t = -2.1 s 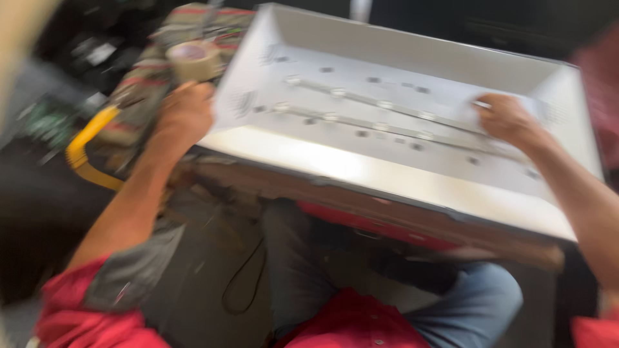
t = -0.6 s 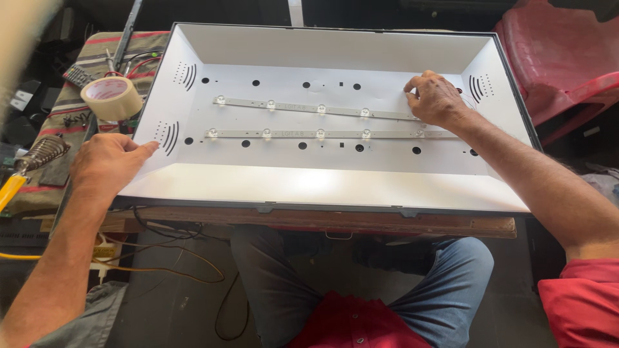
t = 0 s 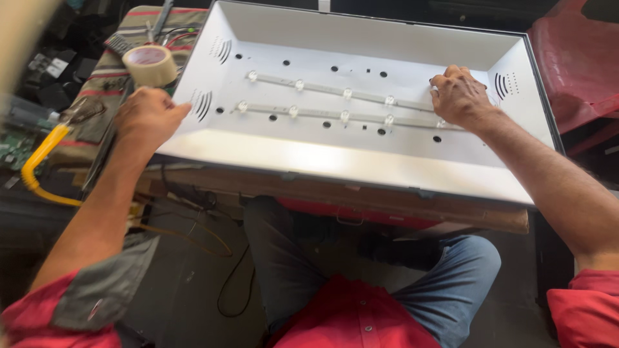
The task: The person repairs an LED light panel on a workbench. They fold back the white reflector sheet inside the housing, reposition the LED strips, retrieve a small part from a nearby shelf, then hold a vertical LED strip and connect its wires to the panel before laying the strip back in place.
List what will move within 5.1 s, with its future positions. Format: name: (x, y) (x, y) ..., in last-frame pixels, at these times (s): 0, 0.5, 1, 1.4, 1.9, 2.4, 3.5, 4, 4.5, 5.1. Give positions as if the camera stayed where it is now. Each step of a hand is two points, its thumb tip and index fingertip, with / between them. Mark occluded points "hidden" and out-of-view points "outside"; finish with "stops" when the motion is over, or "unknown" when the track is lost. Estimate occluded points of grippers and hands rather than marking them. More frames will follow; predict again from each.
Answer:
white LED panel housing with reflector sheet: (360, 106) (344, 94) (344, 94) (344, 94) (344, 94) (344, 94) (324, 95) (345, 63) (335, 70) (332, 64)
left hand: (194, 104)/(176, 108) (291, 80)/(288, 50) (324, 41)/(317, 4) (315, 52)/(307, 18) (312, 44)/(303, 14) (312, 40)/(309, 8) (168, 20)/(166, 6) (190, 25)/(179, 7) (199, 47)/(187, 30) (192, 44)/(180, 30)
right hand: (428, 88)/(428, 80) (404, 69)/(417, 47) (405, 52)/(414, 20) (396, 55)/(405, 21) (403, 44)/(402, 15) (400, 45)/(404, 14) (490, 72)/(509, 53) (253, 22)/outside (208, 13)/outside (210, 5)/outside

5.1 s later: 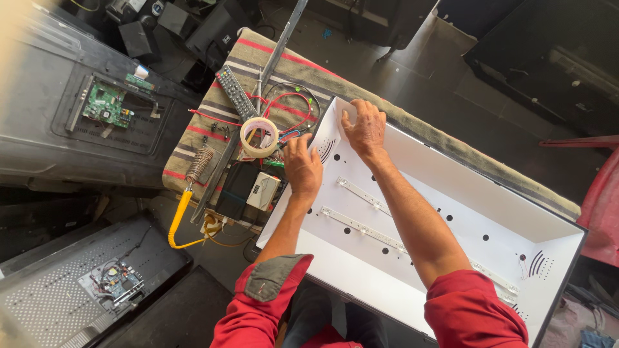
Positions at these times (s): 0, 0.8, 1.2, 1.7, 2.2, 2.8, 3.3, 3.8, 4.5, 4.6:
white LED panel housing with reflector sheet: (426, 227) (422, 226) (424, 228) (423, 232) (399, 236) (445, 263) (433, 271) stops
left hand: (316, 149)/(309, 135) (326, 160)/(322, 157) (312, 153)/(306, 150) (291, 185)/(287, 174) (262, 233)/(255, 220) (260, 232)/(263, 227) (259, 233)/(260, 224) (251, 233)/(245, 225) (252, 239)/(242, 234) (252, 237)/(243, 232)
right hand: (342, 111)/(350, 100) (343, 111)/(350, 100) (347, 116)/(350, 97) (333, 150)/(332, 126) (458, 237)/(481, 226) (541, 344)/(528, 347) (524, 346)/(517, 342) outside outside outside/(506, 346)

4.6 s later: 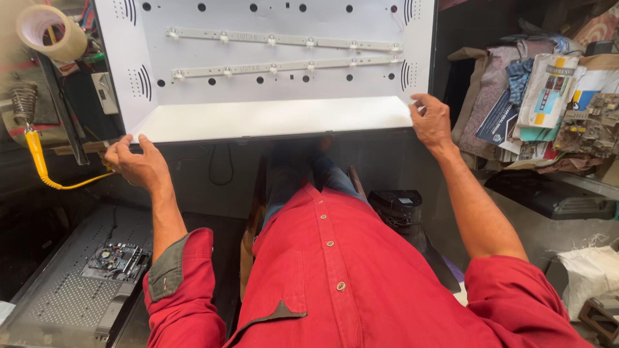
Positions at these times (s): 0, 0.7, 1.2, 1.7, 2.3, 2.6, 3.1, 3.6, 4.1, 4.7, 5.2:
left hand: (143, 137)/(131, 137) (218, 98)/(229, 87) (245, 83)/(263, 76) (250, 78)/(260, 78) (250, 83)/(264, 78) (248, 83)/(261, 81) (249, 86)/(261, 74) (251, 88)/(261, 73) (251, 89)/(259, 73) (253, 89)/(258, 73) (248, 69)/(249, 50)
right hand: (410, 106)/(412, 96) (388, 85)/(390, 75) (389, 77)/(390, 72) (390, 72)/(391, 69) (389, 72)/(392, 69) (384, 71)/(389, 69) (384, 71)/(388, 70) (386, 73)/(387, 70) (386, 75)/(389, 74) (388, 73)/(388, 71) (377, 54)/(381, 51)

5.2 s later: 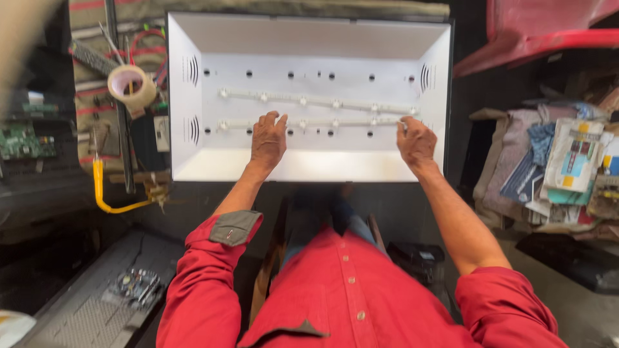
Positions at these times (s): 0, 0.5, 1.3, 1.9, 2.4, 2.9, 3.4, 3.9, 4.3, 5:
left hand: (284, 128)/(287, 113) (299, 87)/(306, 78) (320, 82)/(334, 73) (314, 84)/(322, 69) (284, 85)/(279, 65) (273, 85)/(255, 66) (275, 85)/(256, 66) (275, 84)/(259, 66) (172, 57)/(159, 40) (137, 42)/(140, 48)
right hand: (398, 122)/(401, 119) (369, 73)/(375, 70) (373, 72)/(376, 76) (366, 76)/(368, 76) (324, 86)/(320, 71) (283, 87)/(284, 67) (285, 88)/(286, 67) (290, 88)/(291, 68) stops

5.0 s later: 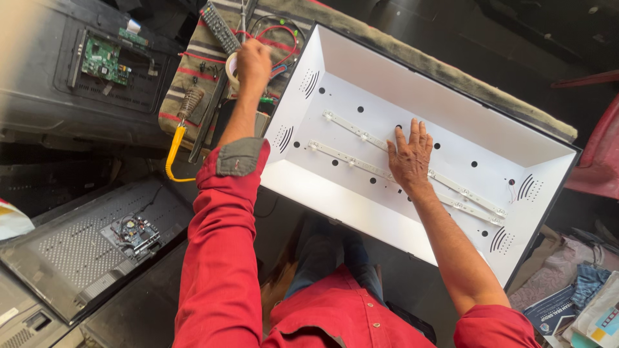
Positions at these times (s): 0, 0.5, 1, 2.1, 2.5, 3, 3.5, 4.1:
LED strip with round lenses: (411, 164) (411, 164) (411, 164) (394, 158) (406, 134) (403, 159) (399, 157) (383, 130)
left hand: (273, 37)/(270, 43) (257, 81)/(253, 70) (247, 140)/(243, 134) (446, 191)/(452, 179) (466, 175)/(467, 175) (463, 199)/(464, 200) (451, 197)/(447, 195) (441, 179)/(436, 175)
right hand: (386, 139)/(396, 123) (390, 143)/(401, 125) (470, 222)/(476, 216) (479, 212)/(482, 206) (504, 194)/(497, 190) (501, 238)/(492, 231) (499, 240)/(485, 233) (475, 205)/(470, 203)

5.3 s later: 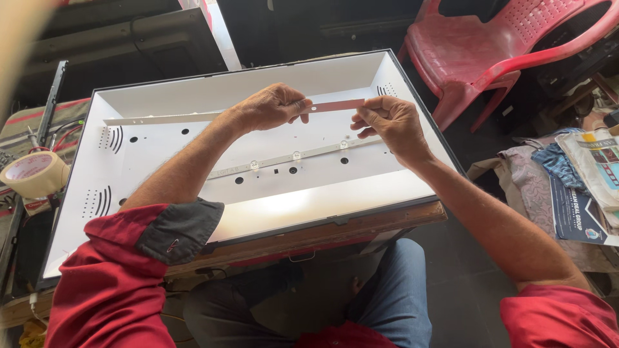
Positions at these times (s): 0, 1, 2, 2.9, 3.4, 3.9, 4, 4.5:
LED strip with round lenses: (232, 115) (236, 129) (81, 83) outside outside outside outside outside
left hand: (311, 105)/(308, 120) (312, 132)/(310, 134) (212, 51)/(212, 49) outside outside outside outside/(175, 338) (223, 339)/(234, 322)
right hand: (362, 110)/(358, 108) (359, 123)/(351, 122) (301, 51)/(294, 38) (101, 222)/(88, 220) (96, 339)/(81, 344) (177, 326)/(172, 328) (190, 323)/(184, 324) (233, 332)/(224, 327)

